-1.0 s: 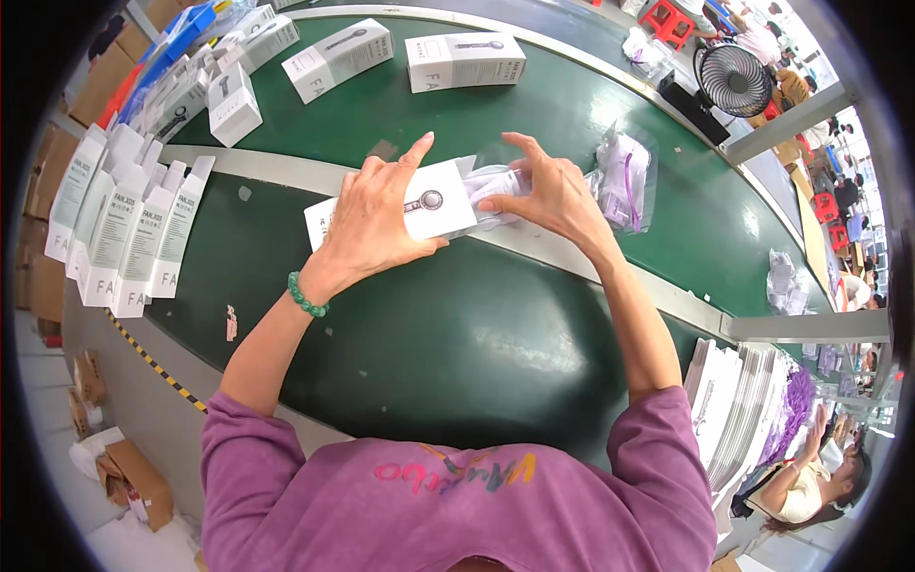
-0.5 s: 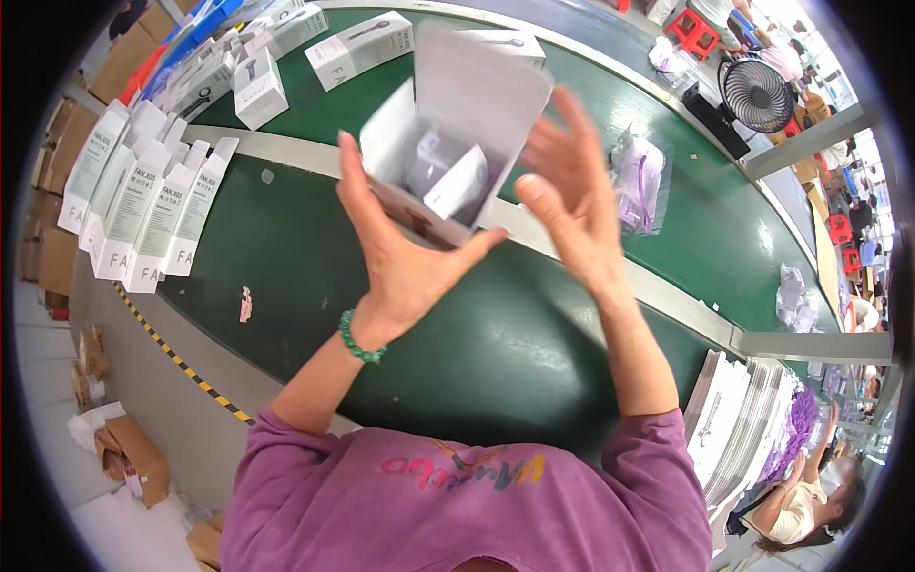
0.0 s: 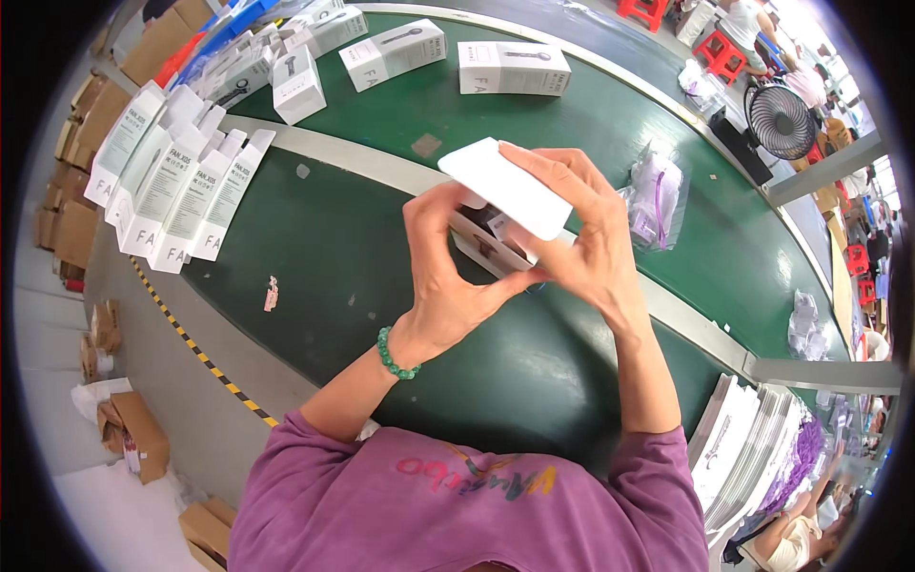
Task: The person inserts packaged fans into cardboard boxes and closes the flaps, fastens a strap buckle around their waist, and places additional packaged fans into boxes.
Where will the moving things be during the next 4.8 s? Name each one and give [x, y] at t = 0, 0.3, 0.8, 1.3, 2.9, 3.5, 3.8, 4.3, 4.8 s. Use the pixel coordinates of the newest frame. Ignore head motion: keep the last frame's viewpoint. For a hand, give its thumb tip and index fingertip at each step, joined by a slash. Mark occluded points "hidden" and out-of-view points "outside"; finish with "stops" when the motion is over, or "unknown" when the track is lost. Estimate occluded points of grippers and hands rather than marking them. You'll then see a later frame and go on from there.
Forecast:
white cardboard fan box: [500, 217] [501, 202] [506, 203] [502, 196] [527, 74] stops
white cardboard fan box: [162, 190] [162, 190] [162, 190] [162, 190] [170, 169] [284, 91] [484, 150] [503, 184] [485, 199]
purple fan in plastic bag: [653, 199] [653, 199] [653, 199] [653, 199] [653, 199] [629, 181] [624, 172] [612, 219] [588, 217]
left hand: [538, 276]/[459, 178] [544, 251]/[422, 154] [542, 252]/[433, 152] [540, 252]/[439, 154] [197, 161]/[157, 136] [267, 155]/[242, 83] [500, 177]/[522, 126] [512, 221]/[555, 136] [504, 242]/[529, 142]
right hand: [500, 227]/[516, 146] [488, 236]/[500, 154] [517, 222]/[506, 166] [502, 212]/[498, 162] [593, 51]/[627, 43] [610, 171]/[656, 138] [607, 163]/[636, 138] [570, 221]/[561, 173] [578, 227]/[572, 196]

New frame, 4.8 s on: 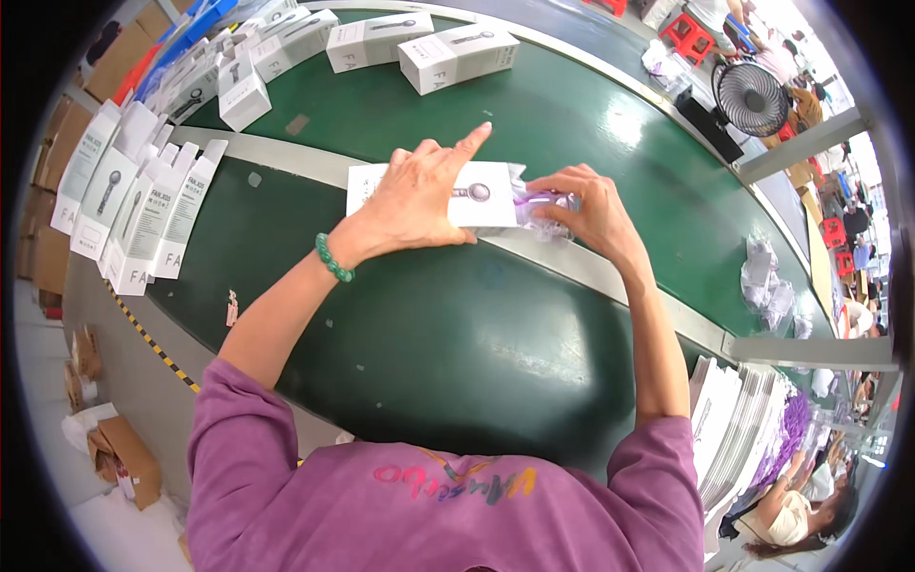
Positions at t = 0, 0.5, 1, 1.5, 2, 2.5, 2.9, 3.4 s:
white cardboard fan box: [432, 196] [415, 233] [420, 248] [418, 249] [426, 258] [533, 288] [576, 342] [547, 382]
purple fan in plastic bag: [540, 207] [508, 225] [523, 228] [523, 232] [519, 241] [522, 245] [561, 322] hidden
left hand: [461, 237]/[480, 131] [463, 268]/[475, 159] [468, 273]/[487, 172] [468, 278]/[485, 174] [470, 283]/[491, 183] [537, 277]/[407, 169] [525, 306]/[489, 226] [538, 310]/[419, 205]
right hand: [538, 216]/[530, 184] [527, 218]/[530, 178] [528, 252]/[541, 198] [529, 253]/[554, 167] [546, 202]/[558, 170] [570, 229]/[613, 138] [519, 244]/[525, 192] [492, 304]/[508, 222]

